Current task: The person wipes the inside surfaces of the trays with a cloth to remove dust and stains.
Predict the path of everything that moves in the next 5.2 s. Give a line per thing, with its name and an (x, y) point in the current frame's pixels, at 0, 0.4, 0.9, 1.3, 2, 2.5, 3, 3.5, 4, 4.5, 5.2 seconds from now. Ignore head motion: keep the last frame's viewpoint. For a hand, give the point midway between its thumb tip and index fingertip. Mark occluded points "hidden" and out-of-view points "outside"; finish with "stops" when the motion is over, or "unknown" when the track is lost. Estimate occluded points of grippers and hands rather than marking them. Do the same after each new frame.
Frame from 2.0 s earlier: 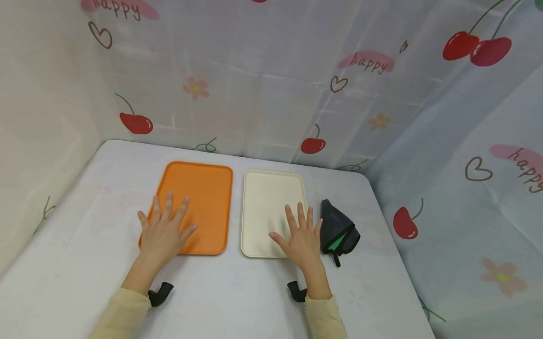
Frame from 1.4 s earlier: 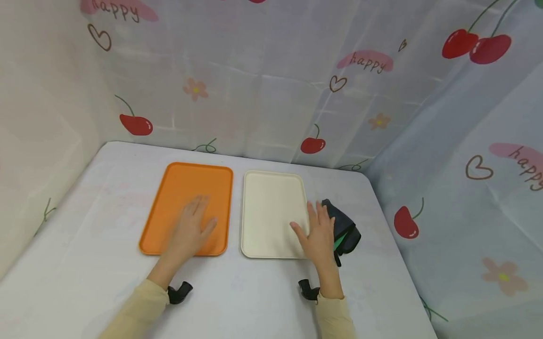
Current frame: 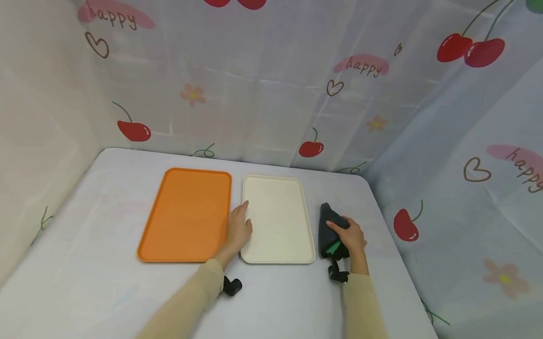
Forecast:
dark gray and green cloth: (333, 232) (331, 232) (329, 232) (329, 232) (327, 231) (334, 221) (318, 211) (312, 204) (306, 200) (290, 199) (262, 202)
left hand: (250, 211) (247, 212) (245, 209) (246, 208) (246, 208) (241, 204) (236, 204) (235, 207) (237, 203) (240, 203) (244, 206)
right hand: (339, 220) (339, 221) (336, 219) (335, 214) (332, 212) (343, 202) (331, 186) (328, 179) (321, 174) (301, 171) (267, 170)

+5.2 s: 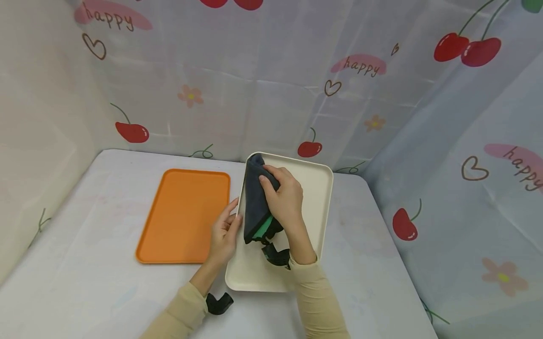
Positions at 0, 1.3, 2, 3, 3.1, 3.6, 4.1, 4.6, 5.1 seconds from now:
cream rectangular tray: (281, 222) (276, 221) (270, 215) (268, 213) (268, 213) (270, 214) (270, 215) stops
dark gray and green cloth: (259, 202) (269, 206) (295, 205) (302, 208) (301, 208) (290, 209) (276, 209) (260, 213) (247, 217)
left hand: (242, 207) (237, 205) (230, 201) (229, 200) (228, 200) (230, 201) (231, 201) stops
right hand: (265, 170) (274, 178) (307, 179) (316, 183) (315, 183) (303, 183) (286, 183) (267, 185) (250, 189)

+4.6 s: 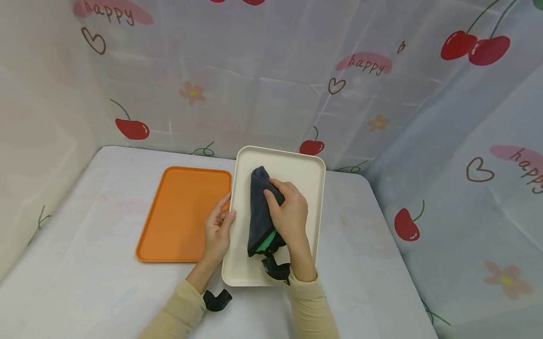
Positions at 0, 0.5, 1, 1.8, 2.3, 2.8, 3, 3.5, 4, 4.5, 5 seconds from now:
cream rectangular tray: (275, 217) (276, 217) (275, 216) (272, 214) (268, 212) (264, 210) (265, 211) stops
dark gray and green cloth: (262, 213) (249, 217) (249, 220) (271, 220) (289, 220) (300, 221) (300, 223) (298, 223) (288, 223) (274, 224) (258, 226)
left hand: (235, 202) (236, 202) (236, 202) (231, 200) (228, 198) (225, 197) (225, 197) (226, 197) stops
right hand: (269, 185) (253, 189) (252, 192) (276, 192) (299, 193) (312, 195) (313, 196) (311, 197) (299, 197) (283, 196) (264, 196)

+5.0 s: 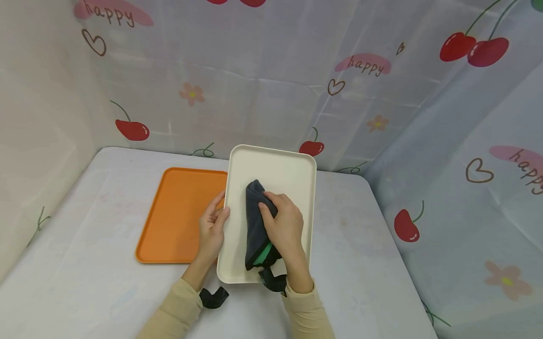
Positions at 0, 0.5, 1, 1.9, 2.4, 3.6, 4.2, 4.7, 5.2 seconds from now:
dark gray and green cloth: (258, 227) (246, 230) (242, 232) (261, 233) (281, 231) (293, 232) (284, 235) (266, 238) (248, 243)
right hand: (264, 197) (249, 201) (245, 203) (265, 203) (288, 202) (305, 205) (293, 208) (273, 210) (251, 214)

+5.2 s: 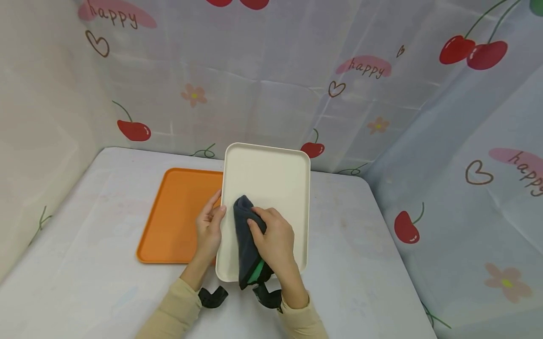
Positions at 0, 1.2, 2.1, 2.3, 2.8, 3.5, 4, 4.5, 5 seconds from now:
dark gray and green cloth: (249, 243) (242, 250) (274, 245) (282, 245) (292, 248) (281, 252) (262, 257) (241, 264) (234, 269)
right hand: (252, 214) (246, 220) (282, 217) (291, 217) (304, 222) (291, 225) (269, 229) (245, 235) (235, 239)

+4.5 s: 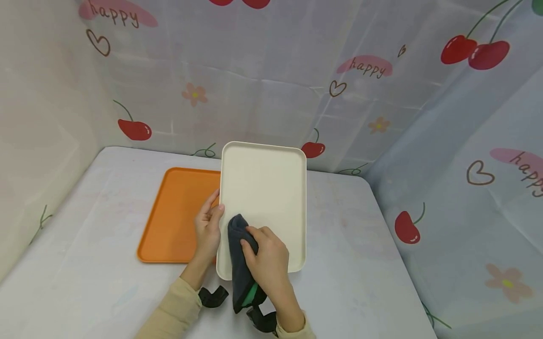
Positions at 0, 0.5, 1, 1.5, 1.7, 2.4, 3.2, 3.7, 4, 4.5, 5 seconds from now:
dark gray and green cloth: (242, 264) (235, 268) (238, 269) (258, 266) (268, 265) (290, 263) (287, 263) (278, 266) (269, 269) (251, 273) (235, 280)
right hand: (246, 234) (235, 238) (242, 239) (264, 236) (274, 235) (300, 236) (300, 235) (287, 238) (276, 239) (257, 243) (237, 249)

